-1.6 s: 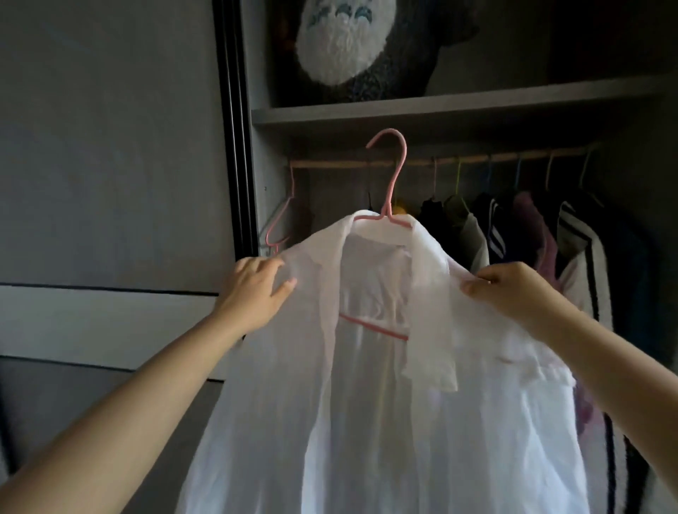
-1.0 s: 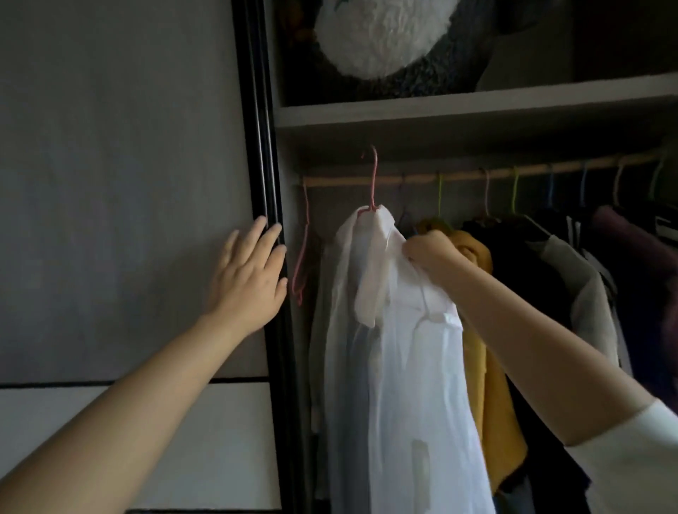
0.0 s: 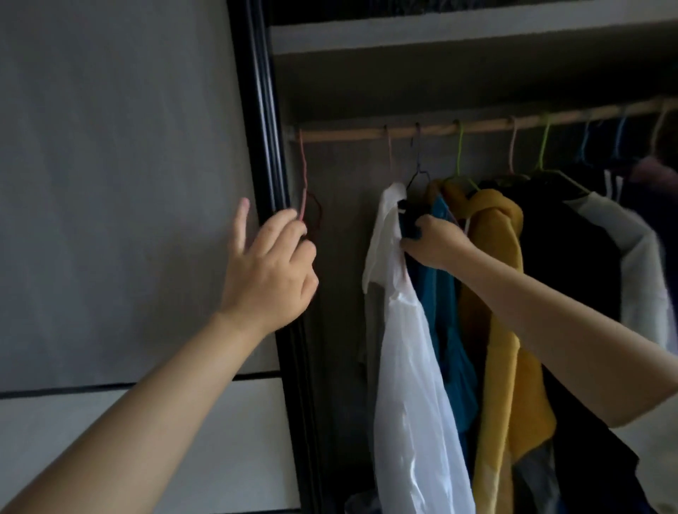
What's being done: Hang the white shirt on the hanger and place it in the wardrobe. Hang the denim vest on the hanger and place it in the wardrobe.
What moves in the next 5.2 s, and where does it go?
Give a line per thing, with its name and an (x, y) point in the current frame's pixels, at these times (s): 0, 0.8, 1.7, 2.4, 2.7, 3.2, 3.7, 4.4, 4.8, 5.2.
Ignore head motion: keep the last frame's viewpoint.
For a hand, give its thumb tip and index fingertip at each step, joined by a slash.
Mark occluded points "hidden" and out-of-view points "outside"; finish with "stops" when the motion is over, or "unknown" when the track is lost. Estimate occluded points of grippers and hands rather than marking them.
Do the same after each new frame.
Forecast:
left hand: (300, 254)/(296, 255) outside unknown

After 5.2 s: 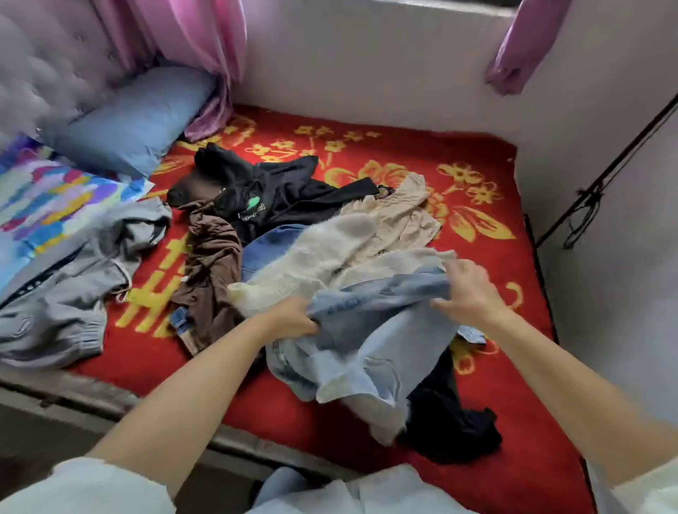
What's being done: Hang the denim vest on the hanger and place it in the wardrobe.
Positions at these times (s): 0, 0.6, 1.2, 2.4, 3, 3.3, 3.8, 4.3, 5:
light blue denim vest: (376, 329) (354, 322) (319, 254) hidden hidden hidden hidden hidden hidden
left hand: (315, 330)/(315, 328) (301, 319)/(296, 313) (171, 230)/(160, 227) unknown
right hand: (434, 299)/(445, 267) (363, 284)/(357, 279) (410, 199)/(393, 191) unknown

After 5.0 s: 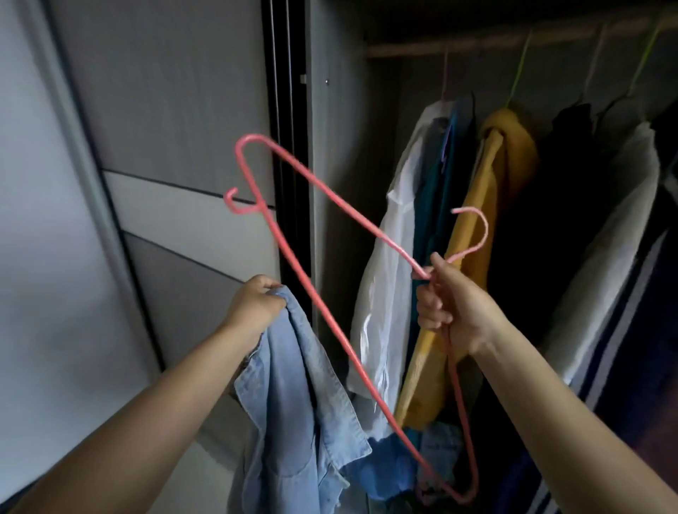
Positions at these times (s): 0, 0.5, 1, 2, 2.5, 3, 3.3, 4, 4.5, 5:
light blue denim vest: (291, 408) outside outside hidden hidden hidden hidden hidden hidden hidden
pink hanger: (381, 297) outside hidden outside hidden outside hidden hidden hidden hidden
left hand: (276, 299)/(285, 295) (300, 386)/(299, 402) outside outside unknown
right hand: (424, 259)/(419, 281) outside unknown

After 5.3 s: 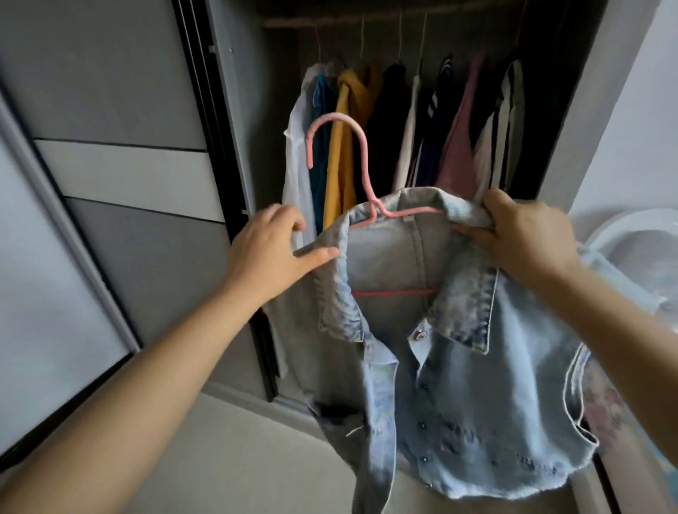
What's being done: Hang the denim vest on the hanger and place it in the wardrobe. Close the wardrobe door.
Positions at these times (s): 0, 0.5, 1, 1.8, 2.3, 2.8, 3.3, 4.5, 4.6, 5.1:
white shirt: (299, 159) (299, 159) (299, 159) (299, 159) (299, 159) (299, 159) (287, 155) (279, 160) stops
light blue denim vest: (434, 339) (319, 273) (272, 206) (265, 135) (256, 150) (247, 148) (243, 151) stops
pink hanger: (379, 217) (325, 186) (277, 141) (277, 55) (291, 51) stops
left hand: (338, 245)/(312, 231) (287, 169)/(260, 193) (256, 139)/(231, 145) (211, 66)/(209, 69) (204, 65)/(214, 70) (207, 85)/(217, 86) (211, 126)/(215, 116) (151, 164)/(154, 150) (154, 157)/(154, 139) (172, 176)/(167, 136)
right hand: (451, 221)/(486, 205) (384, 216)/(412, 218) (316, 151)/(320, 161) (271, 70)/(285, 70) (279, 68)/(288, 73) (256, 96)/(273, 98) (308, 167)/(312, 174) (198, 132)/(205, 123) (199, 131)/(211, 121) (208, 139)/(212, 129)

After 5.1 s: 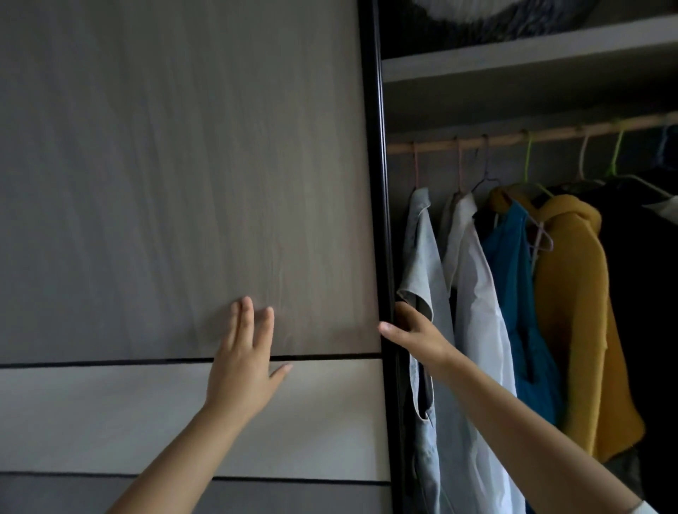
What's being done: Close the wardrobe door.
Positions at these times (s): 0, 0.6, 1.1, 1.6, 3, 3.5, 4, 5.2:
grey sliding wardrobe door with white band: hidden (391, 249) (422, 260) (504, 314) (578, 334) (648, 334) outside (658, 332)
left hand: (281, 410)/(266, 330) (280, 347)/(272, 309) (382, 325)/(361, 293) (490, 344)/(479, 295) outside outside outside outside
right hand: (369, 328)/(373, 308) (375, 307)/(380, 299) (475, 299)/(487, 285) (662, 294)/(665, 305) outside outside outside outside

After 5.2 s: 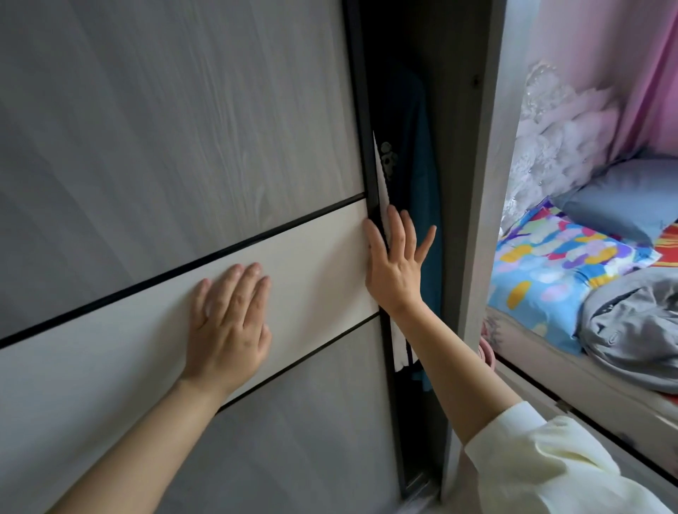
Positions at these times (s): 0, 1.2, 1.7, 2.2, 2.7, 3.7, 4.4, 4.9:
grey sliding wardrobe door with white band: (196, 265) (185, 273) (196, 289) (156, 327) (98, 406) outside stops
left hand: (257, 308)/(257, 270) (283, 337)/(286, 295) (288, 332)/(292, 292) (257, 373)/(267, 335) (34, 509)/(40, 479) outside outside outside
right hand: (386, 255)/(368, 219) (386, 247)/(379, 249) (413, 237)/(419, 225) (391, 262)/(393, 259) (226, 356)/(221, 354) outside outside (114, 477)/(126, 478)

